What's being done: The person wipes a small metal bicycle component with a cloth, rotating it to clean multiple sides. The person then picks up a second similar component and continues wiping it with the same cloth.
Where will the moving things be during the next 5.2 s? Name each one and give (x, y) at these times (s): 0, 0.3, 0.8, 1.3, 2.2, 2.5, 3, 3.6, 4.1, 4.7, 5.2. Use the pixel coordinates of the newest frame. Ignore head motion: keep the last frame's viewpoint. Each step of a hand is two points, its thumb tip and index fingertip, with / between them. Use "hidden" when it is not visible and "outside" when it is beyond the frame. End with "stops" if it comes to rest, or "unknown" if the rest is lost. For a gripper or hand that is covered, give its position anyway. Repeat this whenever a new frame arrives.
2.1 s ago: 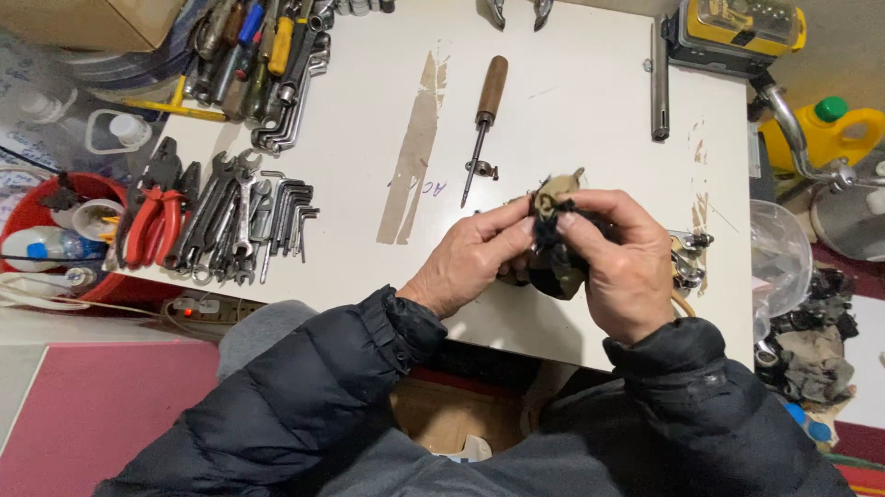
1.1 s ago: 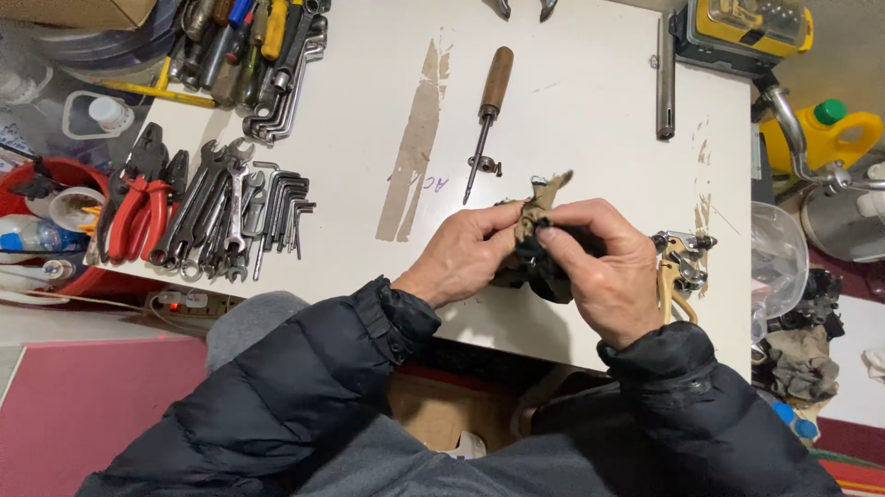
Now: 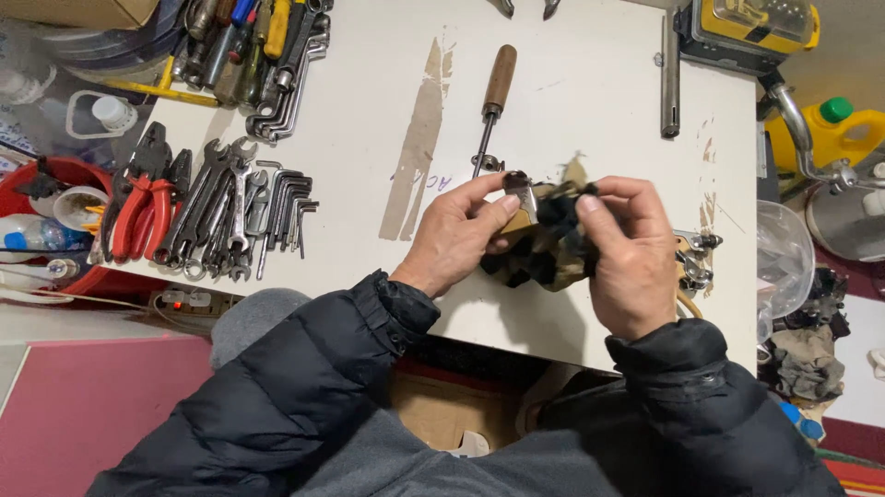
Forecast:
black and khaki striped cloth: (556, 235) (539, 243) (540, 247) (546, 247) (539, 254) (554, 225) (553, 226) (515, 225) (495, 224) (500, 223) (572, 217)
metal brake lever with tan handle: (517, 210) (520, 219) (525, 220) (525, 227) (523, 230) (504, 206) (500, 201) (471, 155) (438, 147) (452, 144) (471, 165)
left hand: (514, 200)/(514, 175) (521, 220)/(529, 198) (532, 224)/(537, 194) (532, 236)/(536, 205) (530, 236)/(535, 203) (507, 207)/(499, 176) (518, 227)/(505, 163) (492, 181)/(477, 116) (463, 166)/(434, 112) (475, 169)/(452, 106) (489, 192)/(471, 129)
right hand: (584, 197)/(593, 186) (539, 223)/(547, 209) (545, 221)/(549, 203) (551, 221)/(553, 213) (551, 218)/(548, 209) (599, 192)/(603, 179) (604, 188)/(611, 180) (530, 236)/(523, 208) (561, 226)/(559, 234) (561, 233)/(550, 215) (656, 176)/(654, 173)

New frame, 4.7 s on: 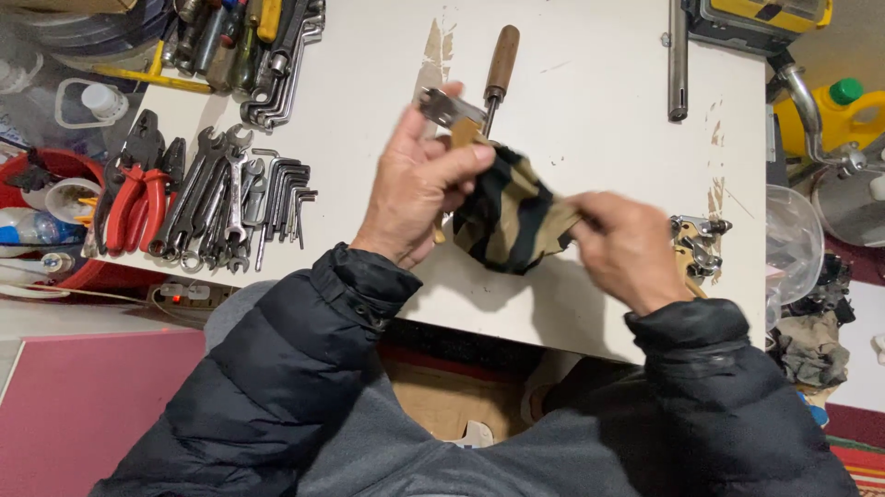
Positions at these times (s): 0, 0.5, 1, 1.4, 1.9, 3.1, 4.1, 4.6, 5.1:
black and khaki striped cloth: (509, 211) (584, 204) (537, 202) (578, 203) (552, 214) (539, 207) (555, 222) (556, 222) (555, 231)
metal brake lever with tan handle: (460, 128) (480, 150) (508, 215) (533, 203) (527, 221) (511, 218) (526, 222) (528, 225) (532, 230)
left hand: (484, 153)/(460, 88) (499, 178)/(479, 112) (547, 237)/(540, 163) (537, 238)/(533, 165) (537, 246)/(544, 175) (531, 242)/(537, 170) (537, 242)/(536, 180) (538, 245)/(538, 181) (534, 251)/(543, 191)
right hand: (571, 221)/(559, 202) (673, 160)/(671, 156) (545, 218)/(530, 196) (594, 173)/(598, 163) (564, 204)/(569, 180) (530, 213)/(530, 197) (547, 213)/(548, 201) (548, 213)/(550, 208) (555, 210)/(558, 205)

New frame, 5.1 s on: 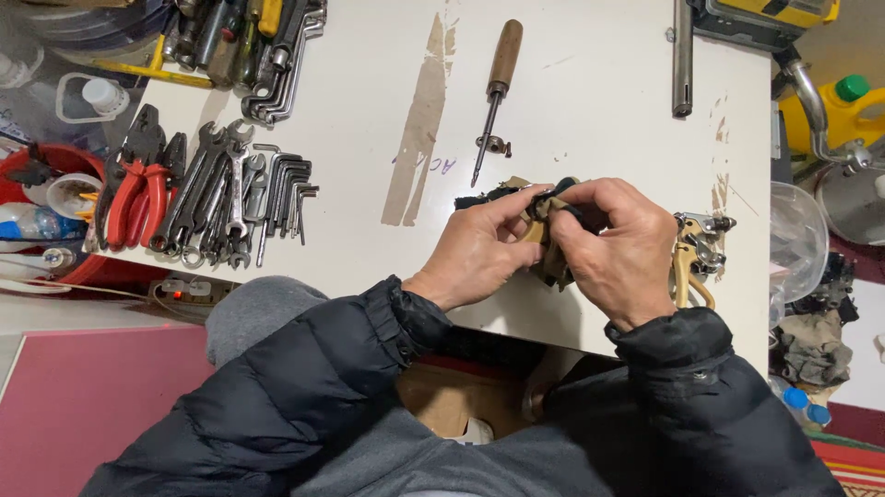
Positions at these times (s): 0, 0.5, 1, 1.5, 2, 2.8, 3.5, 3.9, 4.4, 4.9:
black and khaki striped cloth: (557, 228) (560, 225) (555, 220) (552, 231) (554, 232) (564, 216) (552, 222) (549, 208) (552, 223) (555, 232)
left hand: (536, 248)/(545, 188) (536, 246)/(543, 185) (533, 239)/(535, 179) (532, 242)/(535, 184) (530, 244)/(536, 186) (534, 236)/(534, 173) (540, 245)/(540, 183) (529, 248)/(538, 190) (537, 248)/(539, 188) (533, 239)/(535, 182)
right hand: (558, 206)/(560, 201) (561, 205)/(559, 198) (553, 209)/(548, 199) (557, 217)/(555, 207) (560, 221)/(556, 212) (573, 196)/(576, 180) (550, 199)/(555, 191) (546, 206)/(549, 197) (549, 205)/(555, 195) (554, 216)/(558, 205)

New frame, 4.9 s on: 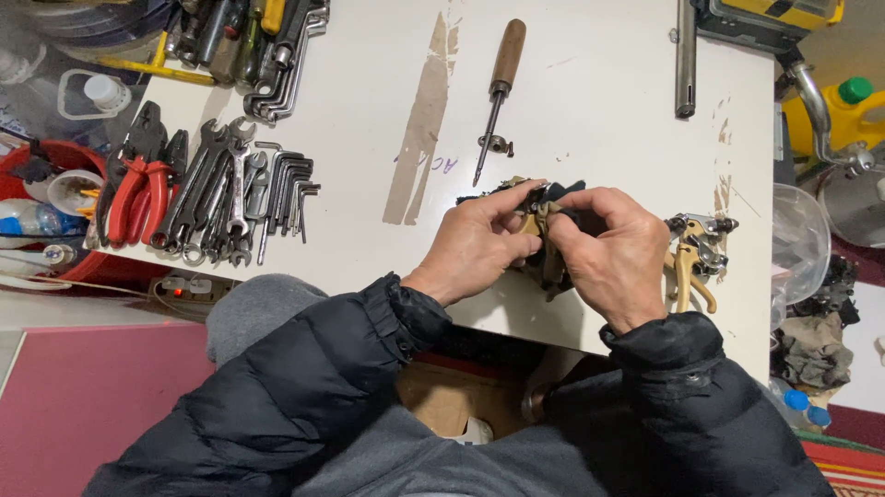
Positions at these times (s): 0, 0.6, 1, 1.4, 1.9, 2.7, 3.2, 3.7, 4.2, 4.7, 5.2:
black and khaki striped cloth: (556, 232) (554, 211) (557, 218) (554, 219) (552, 222) (553, 218) (560, 230) (560, 230) (565, 206) (558, 225) (558, 233)
metal brake lever with tan handle: (531, 222) (527, 224) (534, 223) (527, 221) (525, 216) (536, 225) (540, 224) (535, 208) (510, 234) (507, 235) (507, 226)
left hand: (534, 239)/(537, 182) (534, 246)/(544, 181) (538, 245)/(543, 185) (531, 239)/(534, 181) (530, 238)/(535, 183) (540, 244)/(540, 185) (545, 249)/(548, 187) (534, 230)/(518, 177) (535, 193)/(538, 221) (529, 176)/(537, 218) (530, 159)/(536, 212)
right hand: (555, 215)/(559, 205) (543, 210)/(539, 201) (554, 203)/(553, 194) (544, 214)/(545, 210) (535, 219)/(539, 217) (555, 217)/(561, 202) (561, 205)/(566, 195) (565, 197)/(569, 180) (594, 179)/(601, 160) (566, 195)/(571, 179) (563, 200)/(570, 187)

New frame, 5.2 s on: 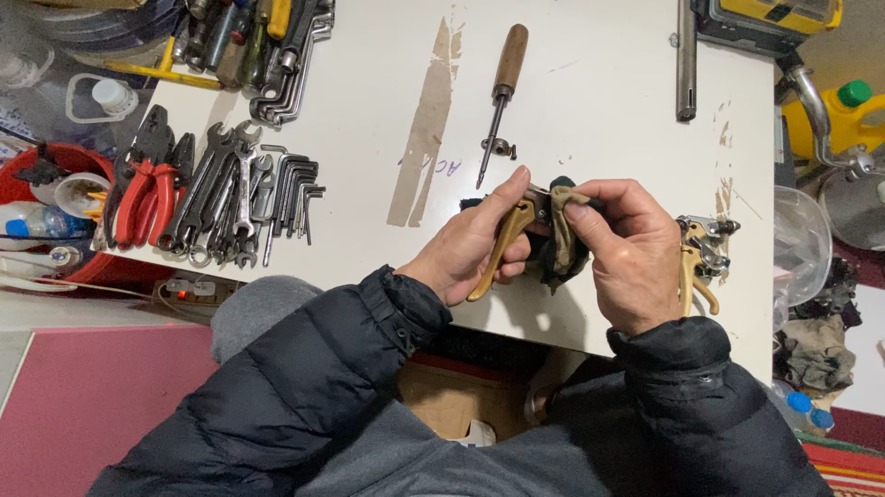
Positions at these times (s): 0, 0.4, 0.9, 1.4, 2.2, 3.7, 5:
black and khaki striped cloth: (563, 235) (560, 235) (554, 237) (559, 244) (553, 237) (543, 225) (537, 224)
metal brake lever with tan handle: (513, 228) (508, 227) (507, 228) (518, 237) (507, 231) (506, 229) (505, 251)
left hand: (536, 162)/(541, 214) (518, 173)/(520, 223) (516, 176)/(531, 226) (529, 195)/(542, 245) (517, 185)/(527, 225) (507, 182)/(520, 212) (522, 189)/(542, 233)
right hand: (568, 202)/(574, 190) (564, 206)/(571, 192) (552, 217)/(555, 205) (567, 208)/(559, 196) (557, 209)/(559, 191) (538, 216)/(539, 217) (525, 223)/(526, 226)

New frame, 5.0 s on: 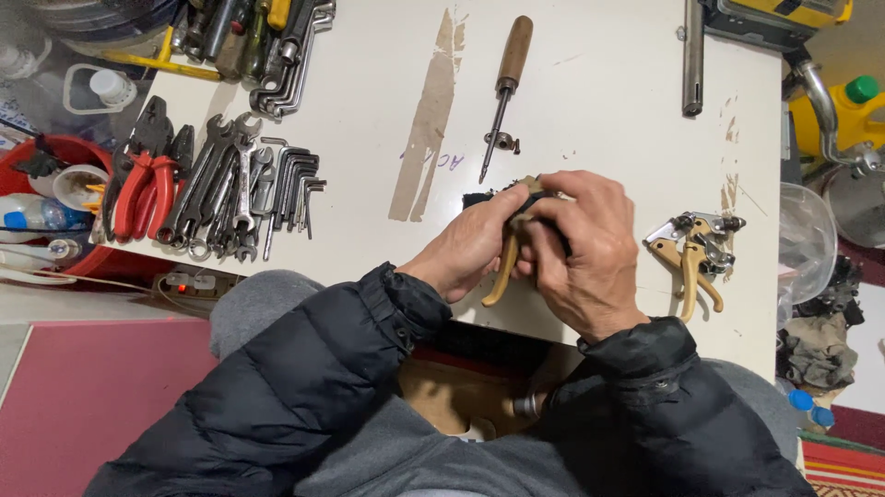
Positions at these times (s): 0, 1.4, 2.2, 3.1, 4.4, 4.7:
black and khaki striped cloth: (542, 218) (569, 224) (558, 238) (552, 239) (567, 234) (539, 251)
metal brake lever with tan handle: (509, 246) (518, 221) (526, 228) (520, 225) (524, 235) (513, 231)
left hand: (527, 183)/(546, 228) (511, 179)/(533, 220) (535, 192)/(538, 228) (521, 191)/(525, 215) stops
right hand: (531, 217)/(532, 220) (588, 179)/(591, 171) (575, 197)/(578, 175) (569, 206)/(569, 189) (600, 190)/(607, 166) (545, 220)/(539, 207)

